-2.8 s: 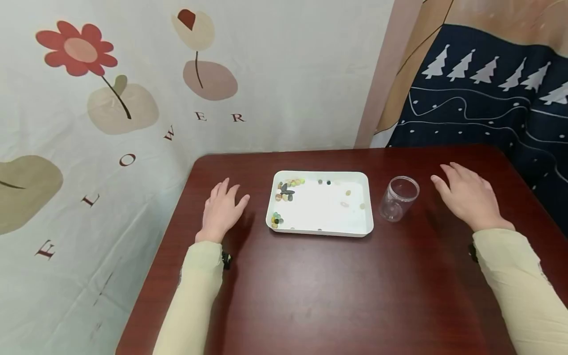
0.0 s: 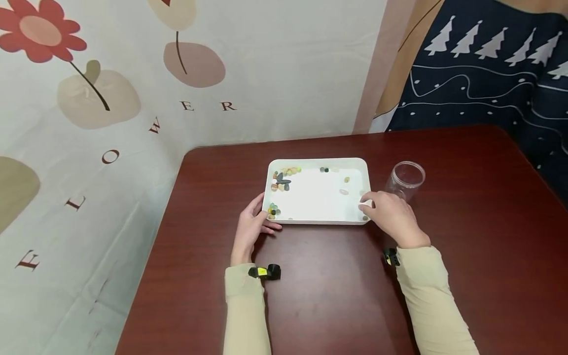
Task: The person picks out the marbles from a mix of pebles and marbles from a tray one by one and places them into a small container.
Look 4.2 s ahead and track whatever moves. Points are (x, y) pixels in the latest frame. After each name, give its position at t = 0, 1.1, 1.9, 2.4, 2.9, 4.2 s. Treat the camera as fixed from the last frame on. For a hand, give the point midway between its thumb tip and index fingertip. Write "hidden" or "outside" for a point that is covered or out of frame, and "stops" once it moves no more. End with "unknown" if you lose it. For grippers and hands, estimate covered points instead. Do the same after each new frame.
clear glass marble: (365, 218) hidden hidden (359, 209) (355, 205) (360, 188)
right hand: (354, 207) (358, 220) (356, 220) (353, 210) (351, 206) (351, 188)

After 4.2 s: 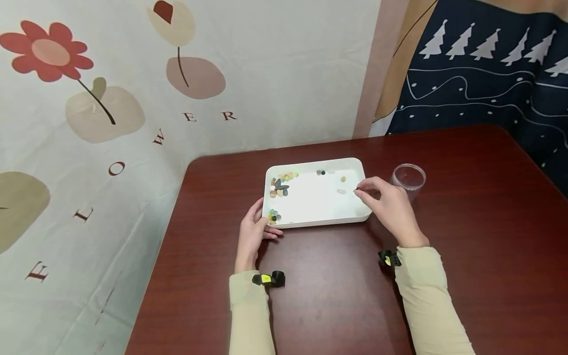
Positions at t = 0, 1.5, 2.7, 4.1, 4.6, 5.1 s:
clear glass marble: (356, 190) (407, 169) (410, 172) (411, 172) hidden hidden
right hand: (351, 191) (403, 169) (404, 171) (406, 173) (409, 169) (413, 164)

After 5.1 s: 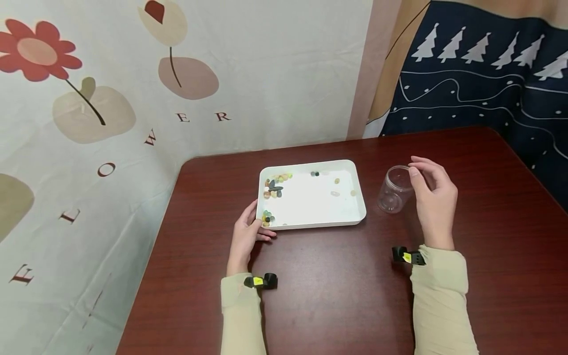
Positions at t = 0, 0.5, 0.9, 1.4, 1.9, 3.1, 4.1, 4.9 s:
right hand: (405, 166) (388, 167) (367, 173) (343, 182) (327, 190) (278, 208) (264, 214) (263, 221)

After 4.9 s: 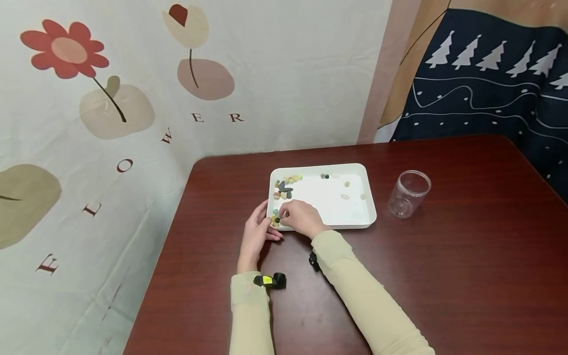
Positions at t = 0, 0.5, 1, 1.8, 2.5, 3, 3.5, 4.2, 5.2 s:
bluish glass marble: (281, 216) (281, 217) (282, 216) (288, 211) (304, 205) (313, 207) (321, 204) (349, 187) (371, 179)
right hand: (274, 220) (274, 220) (274, 218) (279, 212) (297, 207) (306, 208) (314, 205) (342, 187) (365, 178)

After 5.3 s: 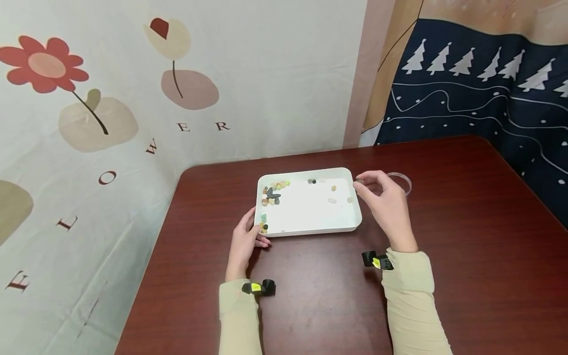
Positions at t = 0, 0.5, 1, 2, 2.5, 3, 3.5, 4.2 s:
bluish glass marble: (356, 181) (372, 175) (390, 171) (393, 177) (392, 178) (392, 178) (392, 178) hidden
right hand: (350, 181) (367, 174) (385, 169) (388, 175) (387, 178) (387, 178) (388, 178) (393, 174)

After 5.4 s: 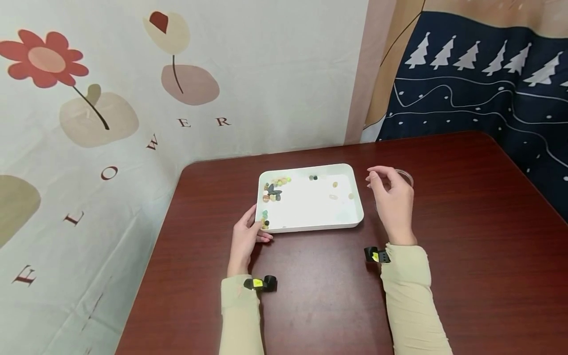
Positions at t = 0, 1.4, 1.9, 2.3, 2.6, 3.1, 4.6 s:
right hand: (364, 171) (305, 213) (291, 220) (283, 219) (281, 220) (271, 222) (266, 227)

